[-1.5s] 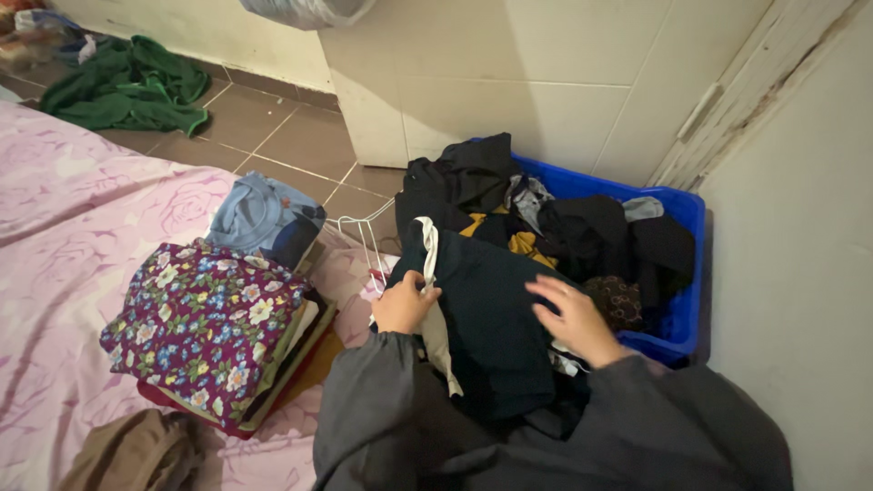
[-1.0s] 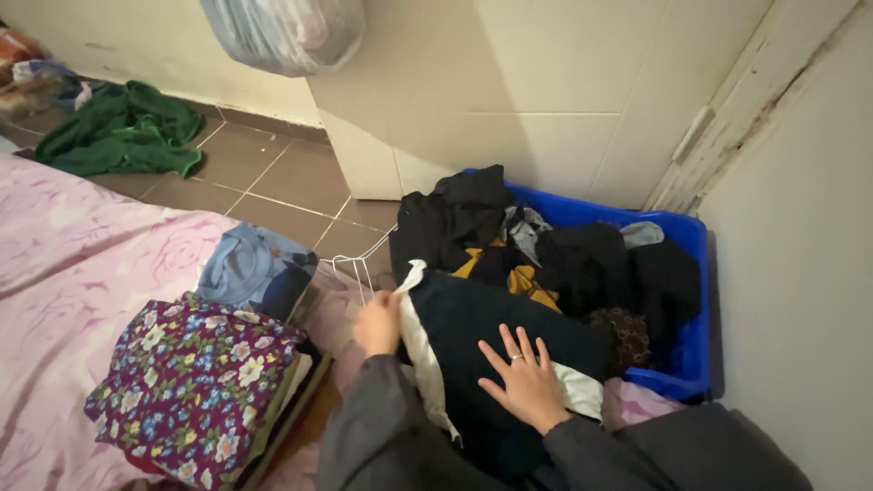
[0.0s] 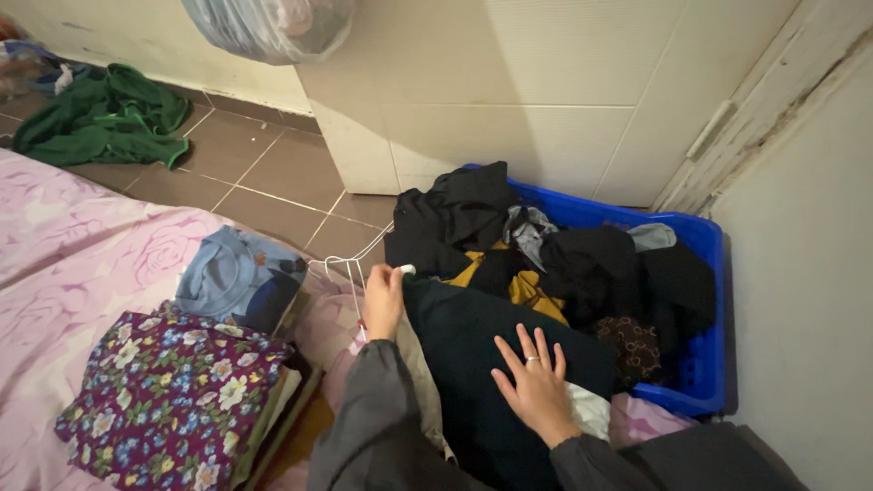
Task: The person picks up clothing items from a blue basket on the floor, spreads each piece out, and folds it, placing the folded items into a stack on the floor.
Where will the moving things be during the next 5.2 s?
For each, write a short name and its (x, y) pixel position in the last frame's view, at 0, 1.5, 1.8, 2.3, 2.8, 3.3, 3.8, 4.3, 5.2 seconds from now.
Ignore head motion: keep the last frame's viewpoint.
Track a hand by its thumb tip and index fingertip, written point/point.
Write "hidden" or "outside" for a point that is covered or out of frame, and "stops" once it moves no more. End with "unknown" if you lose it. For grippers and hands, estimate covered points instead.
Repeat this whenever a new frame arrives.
left hand: (395, 269)/(393, 275) (390, 281)/(386, 262) (402, 288)/(402, 270) (376, 279)/(355, 261) (385, 290)/(380, 297) (400, 271)/(392, 276) (409, 265)/(404, 268) (426, 344)/(431, 345) (487, 336)/(482, 320)
right hand: (495, 373)/(499, 338) (505, 377)/(510, 343) (501, 377)/(507, 342) (501, 375)/(505, 341) (501, 377)/(506, 343) (500, 377)/(506, 342) (499, 376)/(503, 340) (465, 488)/(439, 445) (597, 352)/(605, 342)

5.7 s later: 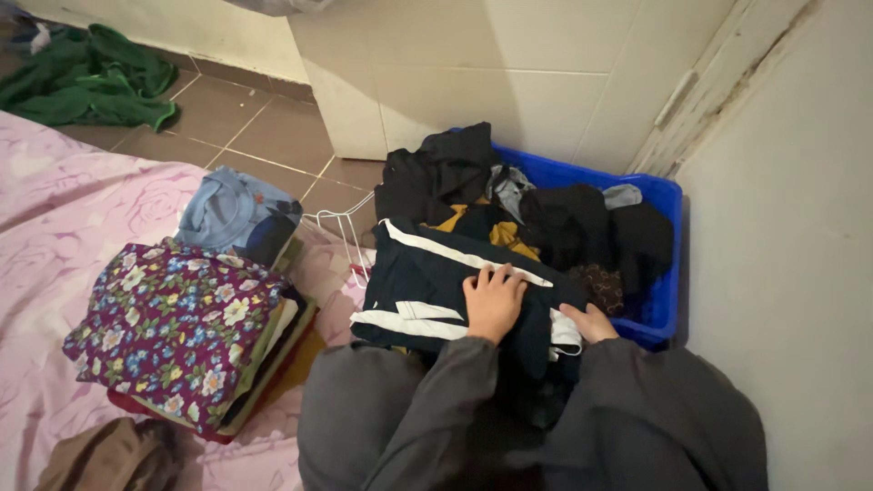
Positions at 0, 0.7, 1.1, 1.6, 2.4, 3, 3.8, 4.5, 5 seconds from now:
dark green garment with white stripes: (461, 293) (461, 290) (474, 286) (493, 285) (486, 276) (481, 286) (453, 267) (462, 290) (218, 252)
left hand: (524, 285)/(520, 275) (537, 264)/(534, 260) (553, 293)/(534, 267) (533, 258)/(555, 266) (481, 263)/(485, 246) (474, 275)/(458, 252) (371, 251)/(411, 243) (429, 282)/(421, 262) (193, 293)/(159, 287)
right hand: (557, 300)/(570, 306) (556, 296)/(559, 308) (568, 299)/(560, 296) (562, 272)/(561, 248) (488, 311)/(493, 273) (492, 311)/(510, 276) (461, 316)/(420, 296) (532, 313)/(528, 311) (326, 251)/(321, 243)

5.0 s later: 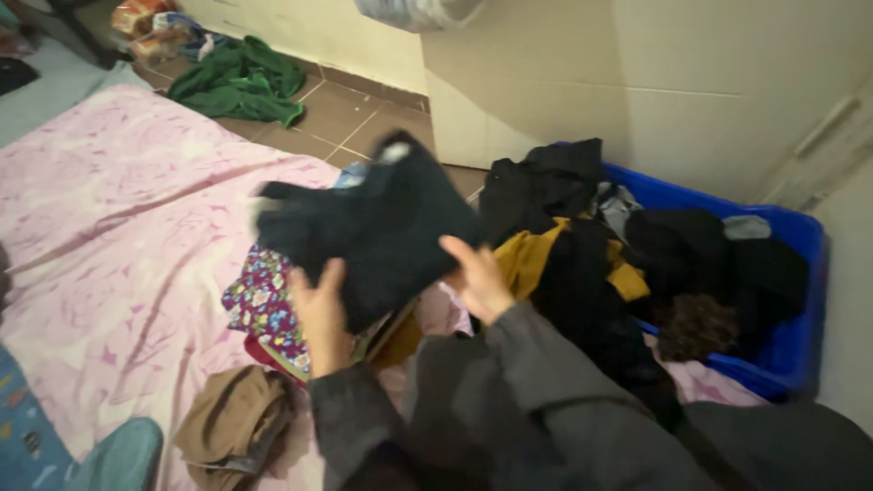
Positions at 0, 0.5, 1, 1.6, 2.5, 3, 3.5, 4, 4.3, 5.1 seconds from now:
dark green garment with white stripes: (371, 232) (310, 298) (314, 292) stops
brown patterned garment: (697, 327) (697, 327) (697, 327) (673, 314) (563, 301) (587, 305) (581, 351) (568, 341) (595, 353) (587, 357)
mustard yellow and black garment: (562, 273) (562, 273) (562, 273) (562, 273) (562, 273) (562, 273) (562, 273) (572, 248) (582, 247) (570, 255)
left hand: (337, 265)/(307, 257) (362, 286)/(338, 267) (557, 297)/(542, 259) (559, 314)/(546, 282) (541, 300)/(545, 292) (512, 274)/(512, 296) (578, 311)/(569, 301) (596, 299)/(598, 287) (601, 293)/(595, 274) (658, 387)/(642, 387)
right hand: (448, 245)/(441, 237) (385, 298)/(391, 280) (571, 282)/(582, 255) (663, 299)/(675, 312) (624, 334)/(625, 293) (669, 339)/(665, 307) (631, 298)/(642, 291) (628, 357)/(624, 344) (637, 391)/(634, 372) (644, 350)/(640, 346)

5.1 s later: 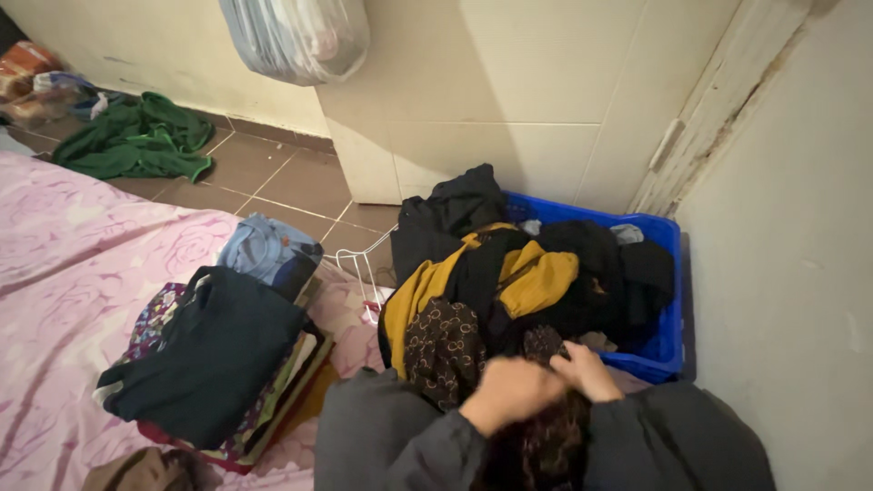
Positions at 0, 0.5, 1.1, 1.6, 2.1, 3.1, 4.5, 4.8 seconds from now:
brown patterned garment: (498, 375) (524, 388) (518, 400) (542, 395) (538, 394) (521, 391) (528, 377) (521, 376)
left hand: (556, 392)/(545, 394) (477, 303)/(487, 275) (522, 332)/(519, 303) (534, 325)/(536, 314) (453, 317)/(463, 299) (459, 325)/(451, 322) (454, 326)/(452, 306) (430, 327)/(427, 307)
right hand: (549, 358)/(546, 354) (569, 414)/(581, 415) (542, 361)/(554, 344) (594, 343)/(602, 302) (553, 357)/(532, 341) (563, 329)/(558, 291) (599, 296)/(602, 281) (586, 316)/(591, 282)

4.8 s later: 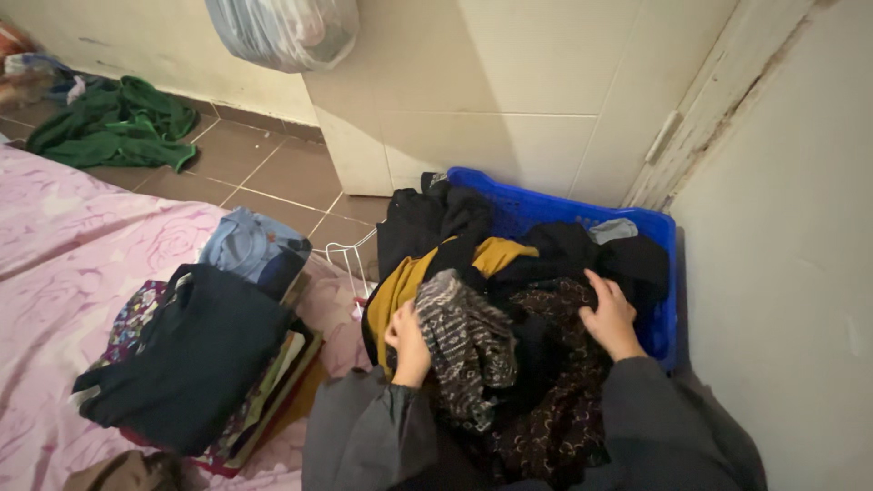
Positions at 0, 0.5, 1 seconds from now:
left hand: (424, 321)/(422, 301) (483, 325)/(490, 308) (519, 353)/(501, 338)
right hand: (583, 311)/(589, 276) (512, 356)/(504, 344) (533, 329)/(552, 283)

